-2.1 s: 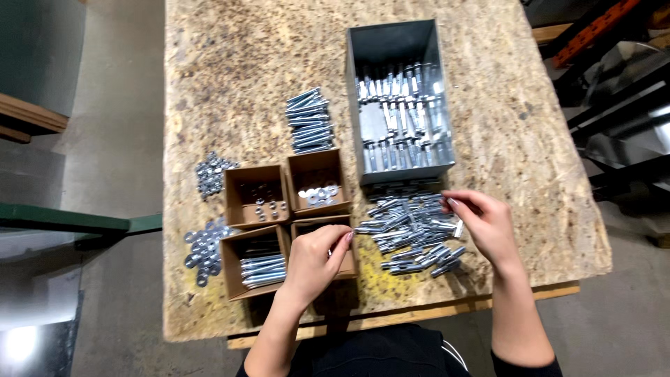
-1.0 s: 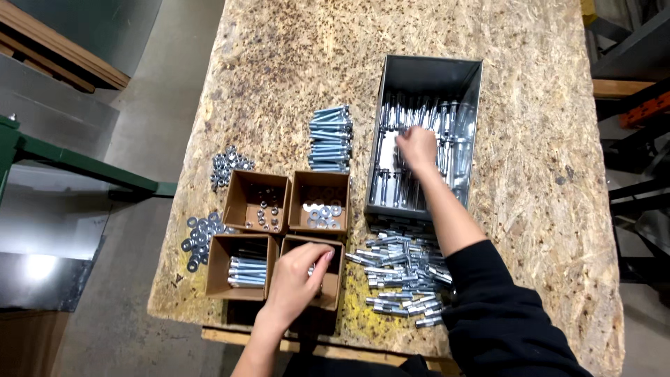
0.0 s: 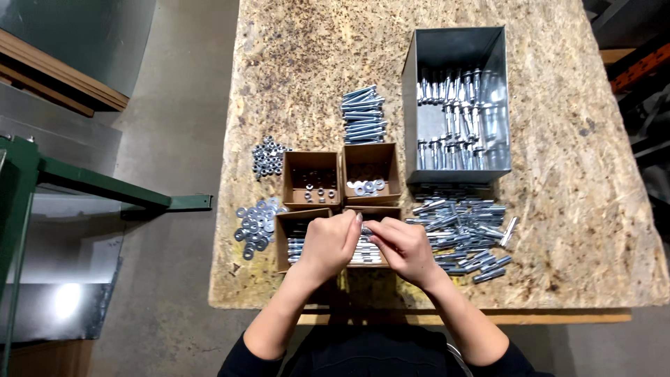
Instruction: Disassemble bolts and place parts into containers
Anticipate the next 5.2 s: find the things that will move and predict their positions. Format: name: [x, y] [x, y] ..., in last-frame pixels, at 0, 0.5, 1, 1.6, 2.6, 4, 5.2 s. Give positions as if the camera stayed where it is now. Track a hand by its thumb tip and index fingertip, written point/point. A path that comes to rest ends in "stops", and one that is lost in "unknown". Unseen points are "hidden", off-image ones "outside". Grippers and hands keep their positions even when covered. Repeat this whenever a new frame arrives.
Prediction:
steel anchor bolt: [366, 230] [332, 231] [344, 228] [349, 213] [338, 197] [371, 197] [366, 216]
metal anchor sleeve: hidden hidden hidden hidden hidden [377, 202] [356, 220]
left hand: [362, 222]/[353, 233] [326, 218]/[321, 223] [336, 226]/[339, 214] [345, 204]/[335, 210] [335, 184]/[325, 200] [348, 189]/[353, 173] [362, 221]/[367, 207]
right hand: [370, 236]/[364, 228] [339, 235]/[330, 227] [353, 231]/[344, 223] [356, 215]/[347, 206] [344, 203]/[337, 195] [379, 204]/[374, 195] [374, 219]/[377, 201]

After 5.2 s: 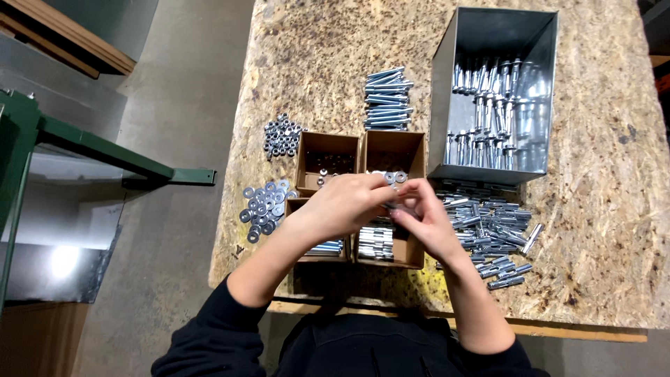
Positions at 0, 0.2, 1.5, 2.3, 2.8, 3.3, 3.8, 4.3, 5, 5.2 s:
steel anchor bolt: [390, 207] [380, 217] [380, 219] hidden hidden hidden hidden hidden hidden hidden
steel anchor bolt: [478, 113] [478, 113] [478, 113] [478, 113] [478, 113] [478, 113] hidden hidden [422, 220] [395, 233]
small hex nut: hidden hidden hidden hidden hidden hidden hidden hidden [410, 215] [388, 228]
left hand: [384, 213]/[391, 198] [362, 222]/[363, 215] [366, 216]/[370, 195] [314, 216]/[313, 214] [326, 208]/[326, 207] [415, 205]/[415, 204] [415, 184]/[410, 185] [405, 178]/[404, 178] [406, 213]/[401, 197] [391, 227]/[378, 229]
right hand: [395, 211]/[400, 192] [381, 228]/[379, 202] [387, 229]/[381, 199] [413, 220]/[410, 202] [454, 220]/[449, 204] [505, 165]/[506, 153] [467, 120]/[482, 118] [488, 111]/[486, 124] [436, 225]/[422, 211] [401, 237]/[389, 232]

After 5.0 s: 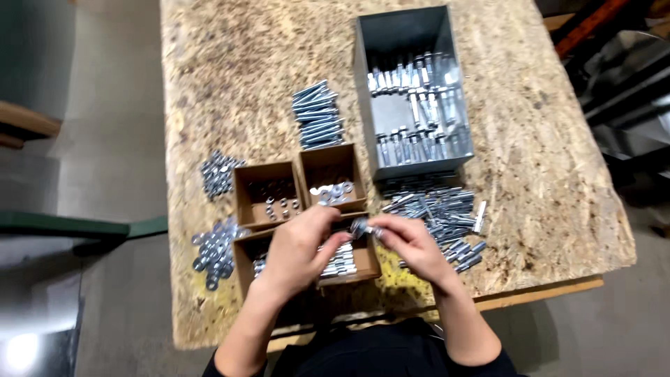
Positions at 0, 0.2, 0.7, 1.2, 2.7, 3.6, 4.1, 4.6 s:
steel anchor bolt: [367, 229] [342, 249] [324, 257] [316, 261] [305, 220] [324, 195] [347, 192] [351, 195]
small hex nut: [356, 226] [334, 247] [316, 256] [308, 261] [294, 218] hidden hidden hidden
flat steel washer: [360, 227] hidden hidden hidden hidden [320, 195] [339, 190] [341, 193]
left hand: [345, 230]/[338, 215] [335, 247]/[325, 250] [306, 254]/[308, 249] [299, 251]/[299, 258] [293, 213]/[288, 214] [271, 189]/[263, 192] [269, 182]/[267, 183] [343, 200]/[342, 183]
right hand: [382, 231]/[367, 220] [349, 252]/[336, 250] [330, 259]/[318, 255] [326, 261]/[312, 258] [308, 219]/[295, 219] [332, 203]/[321, 199] [353, 196]/[342, 194] [356, 196]/[346, 195]

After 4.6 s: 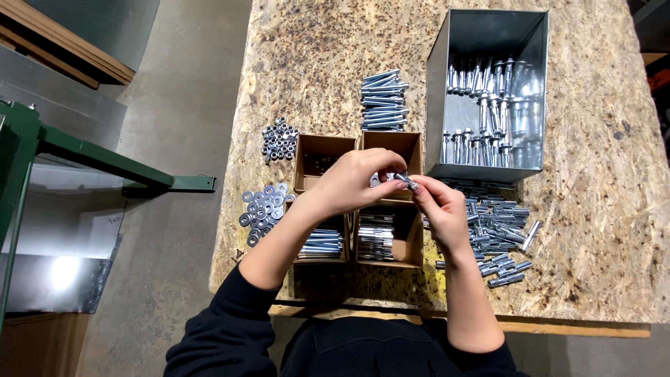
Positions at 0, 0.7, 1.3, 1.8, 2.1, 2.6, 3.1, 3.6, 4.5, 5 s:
steel anchor bolt: [407, 182] [441, 176] [358, 214] [433, 187] [436, 191] [412, 187] [340, 219] hidden hidden hidden
metal anchor sleeve: [412, 185] [441, 177] [351, 212] [368, 222] hidden hidden hidden hidden hidden hidden
left hand: [402, 183]/[405, 167] [386, 173]/[383, 163] [350, 220]/[350, 209] [362, 227]/[364, 218] [382, 227]/[387, 222] [374, 210]/[374, 205] [340, 224]/[338, 213] [324, 225]/[327, 225] [392, 180]/[394, 176] [422, 197]/[421, 196]
right hand: [414, 183]/[404, 180] [450, 175]/[440, 171] [374, 199]/[361, 197] [448, 180]/[435, 186] [453, 184]/[438, 190] [421, 197]/[410, 178] [351, 229]/[349, 204] [443, 193]/[443, 177] [523, 138]/[521, 131] [467, 123]/[477, 126]

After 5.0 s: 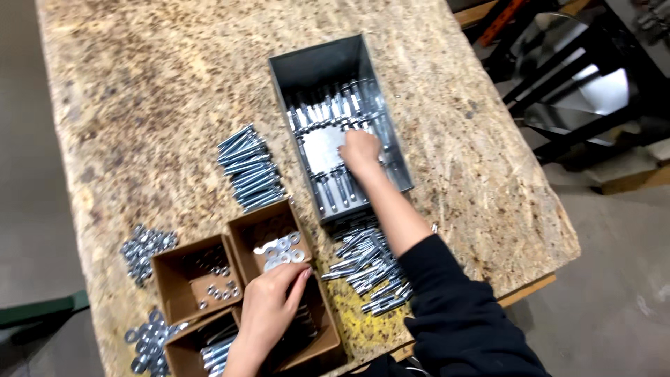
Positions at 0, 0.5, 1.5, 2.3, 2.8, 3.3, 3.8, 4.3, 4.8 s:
steel anchor bolt: hidden hidden [287, 340] [243, 365] [240, 358] [246, 344] [242, 327] [246, 292] [269, 288]
small hex nut: hidden hidden [277, 344] [230, 372] [227, 366] [232, 350] [226, 331] hidden hidden
flat steel washer: hidden hidden [282, 344] hidden hidden hidden hidden [235, 297] [252, 305]
left hand: [308, 275]/[309, 270] [302, 272]/[305, 264] [269, 358]/[271, 328] [220, 368]/[220, 372] outside/[221, 358] [224, 358]/[226, 341] [222, 335]/[224, 332] [192, 290]/[179, 293] [244, 330]/[238, 289]
right hand: [341, 148]/[352, 146] [357, 140]/[355, 127] [299, 340]/[284, 338] [246, 372]/[233, 374] [246, 367]/[235, 369] [250, 348]/[239, 347] [246, 334]/[236, 331] [250, 302]/[238, 298] [270, 296]/[260, 293]

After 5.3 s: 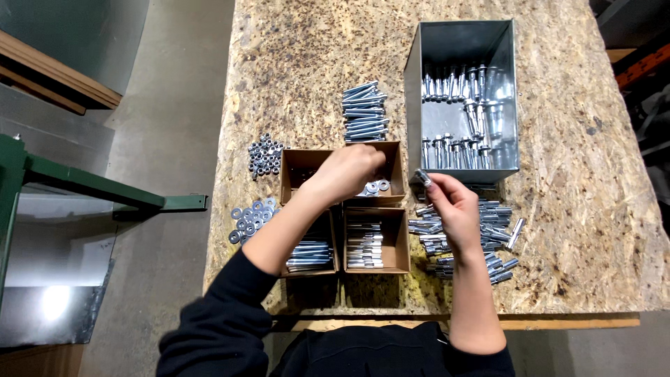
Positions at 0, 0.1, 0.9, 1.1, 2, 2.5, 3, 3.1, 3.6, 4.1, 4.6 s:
steel anchor bolt: [425, 179] [431, 180] [368, 209] [358, 218] [413, 198] [413, 200] [340, 219] [327, 217] hidden hidden hidden
metal anchor sleeve: [425, 179] [431, 180] [365, 206] [351, 215] hidden hidden hidden hidden hidden hidden hidden
left hand: [376, 176]/[379, 163] [370, 175]/[378, 172] [367, 219]/[368, 201] [349, 220]/[348, 209] [370, 230]/[385, 228] [360, 213]/[367, 208] [329, 235]/[331, 222] [316, 233]/[318, 224] [298, 249]/[303, 255] [353, 214]/[351, 215] [357, 207]/[358, 207]
right hand: [424, 183]/[418, 178] [435, 181]/[428, 176] [368, 223]/[368, 198] [358, 226]/[356, 200] [416, 207]/[411, 192] [414, 208]/[410, 194] [337, 227]/[342, 210] [351, 222]/[353, 202] [488, 180]/[488, 171] [467, 131]/[473, 124] [461, 125]/[472, 122]

